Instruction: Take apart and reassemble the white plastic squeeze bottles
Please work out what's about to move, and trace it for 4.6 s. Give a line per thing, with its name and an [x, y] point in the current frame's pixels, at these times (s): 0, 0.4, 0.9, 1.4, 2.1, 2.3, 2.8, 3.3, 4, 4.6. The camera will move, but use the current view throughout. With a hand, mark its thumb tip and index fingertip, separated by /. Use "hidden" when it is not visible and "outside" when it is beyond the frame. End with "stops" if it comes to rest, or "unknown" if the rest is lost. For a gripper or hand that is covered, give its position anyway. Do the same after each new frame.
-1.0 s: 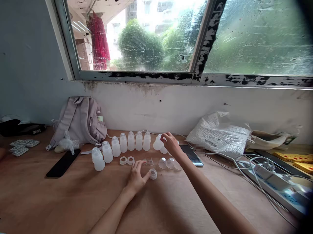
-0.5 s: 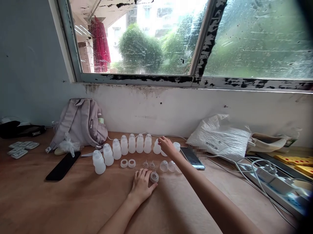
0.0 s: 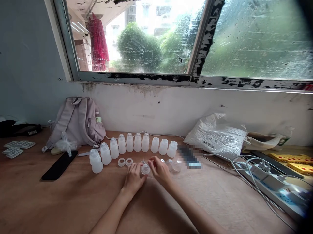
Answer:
white screw ring: [145, 170] [145, 172] [146, 176] [146, 174] [148, 178] [149, 177] [136, 162] stops
clear silicone nipple: [145, 168] [147, 171] [149, 175] [149, 174] [150, 177] [151, 177] [153, 163] [154, 157] [156, 163] [156, 163]
left hand: [147, 174]/[144, 166] [144, 175]/[147, 167] [146, 180]/[149, 171] [145, 179]/[149, 169] [149, 182]/[152, 171] [148, 182]/[152, 171] [137, 165]/[137, 158] [137, 165]/[136, 157] [138, 168]/[139, 159] [138, 168]/[138, 159]
right hand: [150, 162]/[150, 162] [149, 175]/[148, 170] [152, 177]/[150, 174] [152, 179]/[150, 174] [154, 177]/[154, 176] [155, 177]/[153, 174] [155, 166]/[154, 162] [157, 159]/[156, 156] [157, 162]/[157, 163] [158, 163]/[156, 163]

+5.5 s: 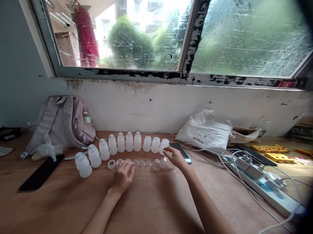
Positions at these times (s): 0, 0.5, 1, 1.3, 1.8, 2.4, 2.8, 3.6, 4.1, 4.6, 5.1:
white plastic bottle: [137, 142] [137, 142] [137, 142] [138, 143] [144, 149] [142, 177] [148, 193] [145, 194] [143, 187] [145, 188] [148, 201]
clear dome cap: [138, 135] [138, 135] [138, 135] [139, 139] [141, 148] [144, 162] [154, 172] [168, 163] [179, 170] stops
white screw ring: hidden hidden hidden hidden hidden [144, 168] [153, 178] [152, 177] [146, 170] [148, 173] [156, 182]
clear silicone nipple: hidden hidden hidden hidden hidden hidden hidden [154, 171] [147, 164] [150, 166] [159, 177]
left hand: [134, 167]/[136, 165] [164, 176]/[162, 163] [163, 170]/[163, 160] [143, 138]/[143, 130] [142, 148]/[141, 142] [151, 184]/[148, 179] [156, 195]/[155, 195] [154, 195]/[151, 193] [151, 186]/[148, 186] [153, 189]/[150, 188] [156, 205]/[155, 201]
right hand: [164, 151]/[163, 151] [166, 163]/[165, 156] [167, 163]/[167, 155] [168, 163]/[169, 154] [173, 164]/[172, 157] [155, 173]/[149, 171] [157, 172]/[152, 174] [171, 160]/[166, 160] [178, 170]/[180, 169] [165, 165]/[166, 165] [153, 178]/[159, 186]

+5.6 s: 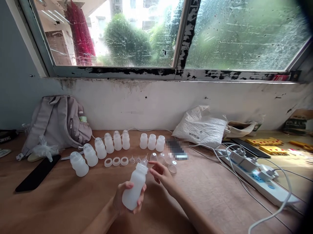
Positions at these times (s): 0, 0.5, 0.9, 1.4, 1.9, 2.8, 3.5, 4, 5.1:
white plastic bottle: [134, 189] [140, 193] [133, 175] [133, 166] [135, 141] stops
white screw ring: [142, 169] [149, 176] [154, 172] [151, 173] [149, 174] [149, 174] [149, 174] [149, 174] [142, 183]
clear silicone nipple: [145, 162] [153, 172] [156, 169] [153, 171] [150, 172] [150, 172] [150, 172] [150, 172] [144, 180]
left hand: [134, 184]/[144, 192] [141, 191]/[148, 198] [136, 174]/[139, 174] [135, 174]/[130, 164] [120, 163]/[119, 156] [119, 163]/[120, 158] [118, 163]/[120, 158] [119, 164]/[121, 159] [144, 191]/[145, 178]
right hand: [151, 169]/[148, 163] [155, 166]/[155, 170] [154, 167]/[154, 169] [143, 167]/[141, 159] [139, 140]/[137, 138] [139, 138]/[139, 137] [140, 137]/[137, 138] [141, 143]/[141, 143] [143, 177]/[144, 181]

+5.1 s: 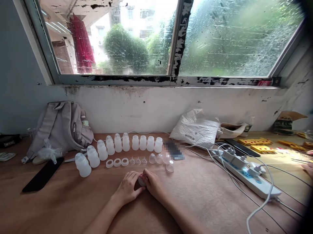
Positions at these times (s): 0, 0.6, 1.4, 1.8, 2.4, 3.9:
white screw ring: [142, 181] [140, 177] [138, 178] [138, 180] [119, 177] [106, 172]
clear silicone nipple: [143, 178] [142, 175] [141, 178] [140, 179] [140, 174] [132, 167]
left hand: [143, 188]/[145, 176] [141, 184]/[141, 172] [140, 183]/[142, 173] [140, 185]/[141, 174] [120, 181]/[120, 172] [109, 172]/[110, 165]
right hand: [143, 175]/[144, 179] [146, 176]/[142, 171] [145, 178]/[141, 175] [144, 178]/[140, 176] [142, 177]/[140, 173] [144, 169]/[142, 167]

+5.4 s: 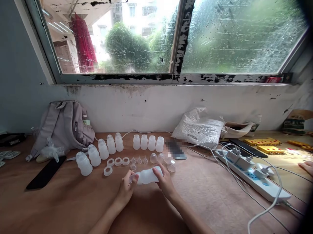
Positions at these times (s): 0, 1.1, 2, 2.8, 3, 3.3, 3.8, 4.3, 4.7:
white plastic bottle: [148, 176] [153, 182] [178, 155] [151, 165] [135, 176] [138, 180] [146, 191] [136, 190] [140, 193]
clear dome cap: [134, 178] [135, 185] [157, 169] [162, 166] stops
white screw ring: [138, 178] [141, 184] [169, 149] [142, 161] [134, 164] [143, 174] [153, 183] [143, 174] [147, 178]
clear silicone nipple: hidden hidden [166, 147] [137, 159] [134, 158] [146, 172] [156, 181] [144, 169] [150, 173]
left hand: [137, 174]/[136, 180] [138, 174]/[137, 193] [161, 172]/[159, 163] [152, 171]/[150, 164] [141, 174]/[140, 171] [141, 184]/[138, 173] [151, 200]/[151, 191] [141, 190]/[145, 187] [146, 194]/[147, 192]
right hand: [154, 168]/[154, 172] [158, 182]/[156, 174] [189, 156]/[183, 159] [158, 168]/[158, 163] [143, 182]/[141, 178] [144, 181]/[146, 175] [146, 180]/[153, 183] [152, 169]/[153, 167] [152, 169]/[154, 172]

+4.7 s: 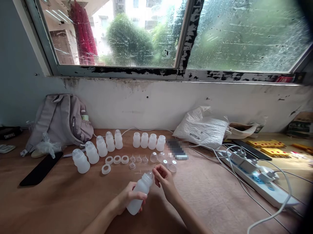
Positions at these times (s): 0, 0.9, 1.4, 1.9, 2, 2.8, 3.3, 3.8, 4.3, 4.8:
white plastic bottle: [139, 195] [136, 173] [132, 162] [129, 140] stops
white screw ring: [148, 179] [151, 174] [152, 174] [148, 178] [147, 177] [146, 178] [138, 185] [136, 184] [121, 171] [117, 169]
clear silicone nipple: [151, 174] [154, 172] [154, 172] [151, 176] [150, 175] [148, 176] [140, 184] [138, 183] [144, 172] [140, 166]
left hand: [146, 197]/[147, 194] [138, 178]/[131, 161] [133, 163]/[131, 157] [130, 141]/[129, 136] [130, 140]/[129, 136] [134, 159]/[136, 152] [140, 193]/[141, 178] [137, 191]/[140, 178] [122, 174]/[123, 165] [118, 170]/[112, 158]
right hand: [154, 170]/[156, 173] [156, 168]/[155, 169] [156, 168]/[154, 170] [151, 174]/[150, 174] [150, 175]/[150, 173] [149, 178]/[149, 178] [143, 184]/[141, 184] [143, 185]/[139, 181] [146, 174]/[145, 171] [141, 167]/[140, 165]

